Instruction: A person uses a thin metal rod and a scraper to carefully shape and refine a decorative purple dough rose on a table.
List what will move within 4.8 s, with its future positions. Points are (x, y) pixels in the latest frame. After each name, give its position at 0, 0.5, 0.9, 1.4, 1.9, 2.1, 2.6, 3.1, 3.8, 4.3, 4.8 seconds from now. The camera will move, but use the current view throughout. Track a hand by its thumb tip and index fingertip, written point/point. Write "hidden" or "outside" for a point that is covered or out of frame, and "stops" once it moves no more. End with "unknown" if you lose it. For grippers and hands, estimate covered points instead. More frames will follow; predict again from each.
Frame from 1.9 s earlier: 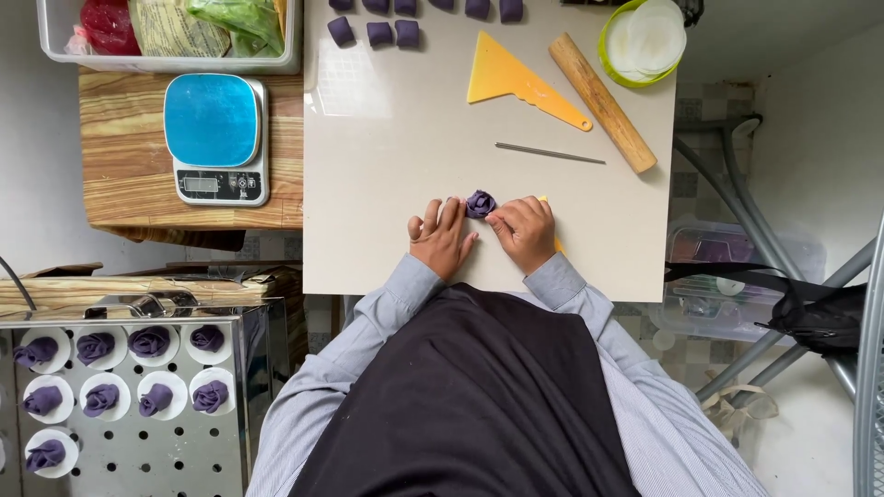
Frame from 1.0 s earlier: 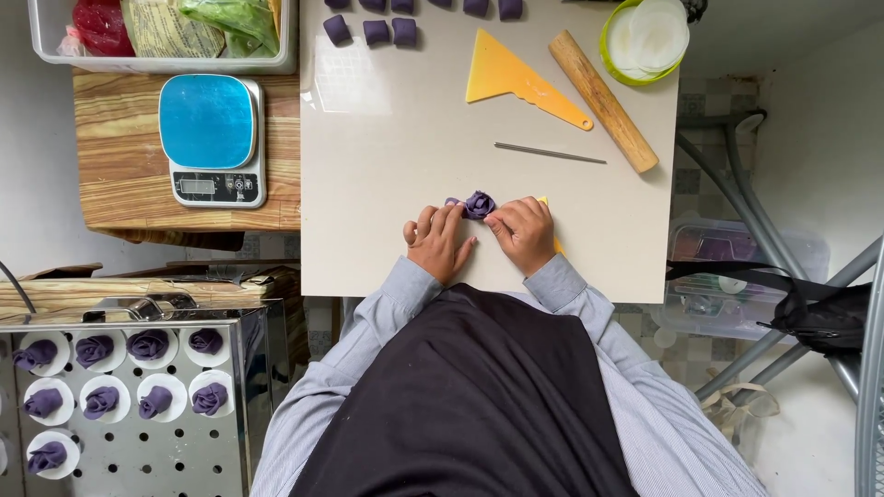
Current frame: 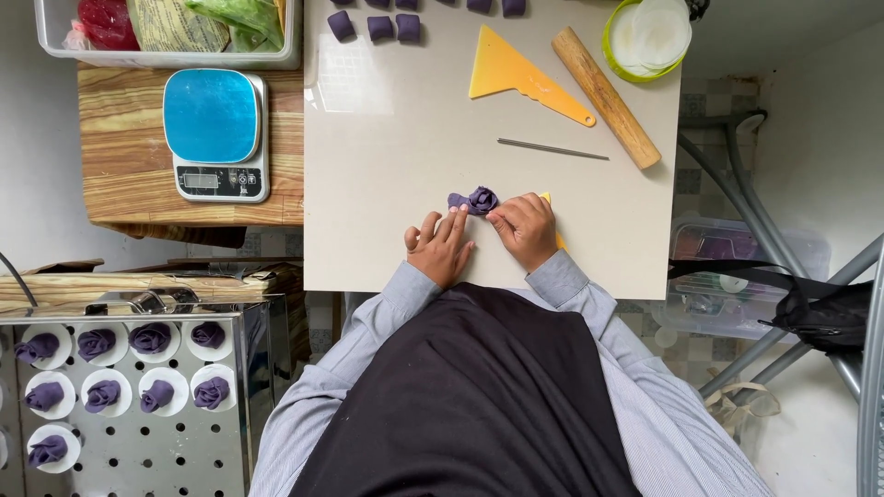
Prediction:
thin metal rod: (552, 149) (552, 149) (552, 149) (552, 149) (552, 149) (551, 150) (492, 177) (463, 210) (450, 225) (462, 217) (466, 215)
left hand: (470, 240)/(464, 207) (470, 245)/(459, 210) (471, 242)/(459, 211) (473, 244)/(458, 205) (472, 243)/(457, 204) (473, 244)/(457, 205) (447, 228)/(413, 191) (421, 211)/(397, 178) (434, 191)/(432, 182) (448, 179)/(446, 171) (468, 173)/(456, 167)
right hand: (487, 215)/(495, 218) (487, 216)/(494, 219) (486, 216)/(494, 218) (518, 195)/(514, 205) (559, 162)/(569, 142) (561, 156)/(567, 154) (504, 176)/(511, 175) (480, 215)/(483, 213) (467, 253)/(469, 248) (470, 245)/(482, 252) (465, 246)/(479, 252)

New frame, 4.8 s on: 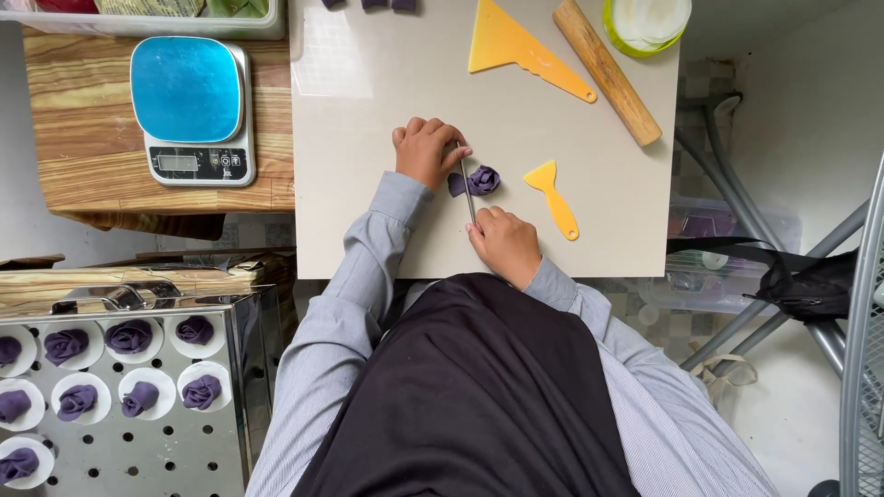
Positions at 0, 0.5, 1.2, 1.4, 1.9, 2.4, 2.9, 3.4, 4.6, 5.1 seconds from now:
thin metal rod: (470, 195) (468, 194) (471, 201) (472, 204) (474, 207) (477, 212) (472, 201) stops
left hand: (471, 150)/(459, 144) (466, 154)/(457, 149) (457, 158)/(452, 156) (454, 152)/(454, 152) (453, 155)/(458, 147) (452, 188)/(468, 156) (448, 198)/(461, 162) (445, 194)/(450, 160) (444, 201)/(445, 164) (445, 214)/(441, 176)
right hand: (471, 227)/(485, 233) (474, 221)/(484, 228) (491, 238)/(501, 217) (585, 239)/(611, 199) (628, 191)/(602, 216) (476, 237)/(497, 241) (480, 233)/(498, 234) (483, 224)/(500, 225) (492, 207)/(497, 206) (493, 224)/(496, 205)

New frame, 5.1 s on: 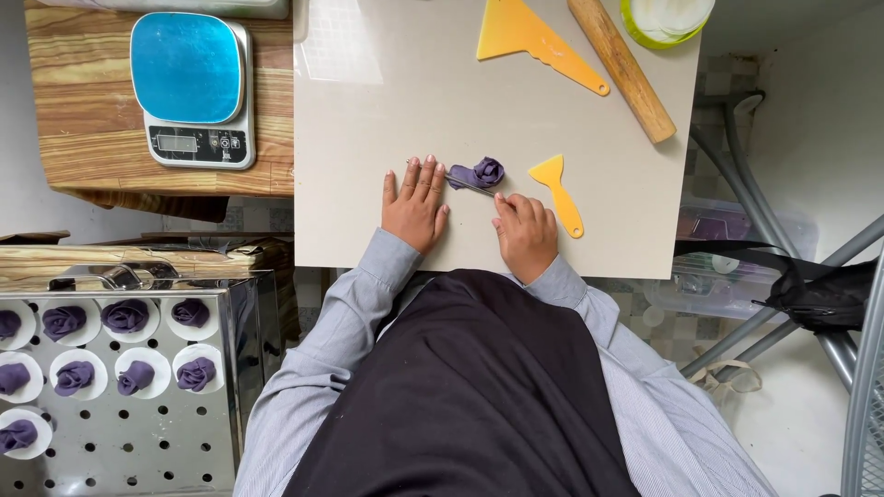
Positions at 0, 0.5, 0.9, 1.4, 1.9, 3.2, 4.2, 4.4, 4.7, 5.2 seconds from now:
left hand: (445, 206)/(443, 167) (463, 198)/(449, 154) (459, 199)/(452, 153) (451, 215)/(453, 163) (451, 228)/(451, 176) (444, 218)/(446, 183) (453, 234)/(439, 192) (430, 207)/(438, 191) (426, 188)/(429, 179) (427, 200)/(427, 200)
right hand: (494, 218)/(498, 199) (475, 243)/(510, 190) (464, 256)/(491, 192) (465, 255)/(491, 195) (469, 258)/(490, 202) (501, 229)/(505, 210) (488, 246)/(506, 205) (494, 230)/(510, 196) (495, 229)/(507, 196) (510, 196)/(517, 193)

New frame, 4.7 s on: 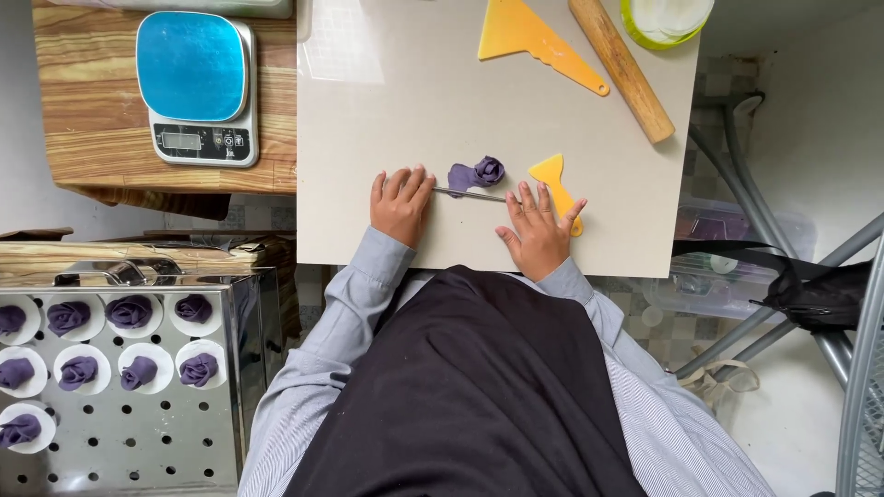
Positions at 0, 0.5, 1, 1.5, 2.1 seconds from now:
thin metal rod: (470, 195) (465, 197) (471, 160) (473, 158) (469, 149)
left hand: (428, 186)/(431, 177) (429, 198)/(429, 198) (440, 188)/(433, 190) (439, 192)/(435, 199) (428, 179)/(423, 172)
right hand: (495, 228)/(508, 195) (511, 195)/(518, 192) (497, 129)/(504, 129) (487, 135)/(499, 129) (475, 127)/(500, 119)

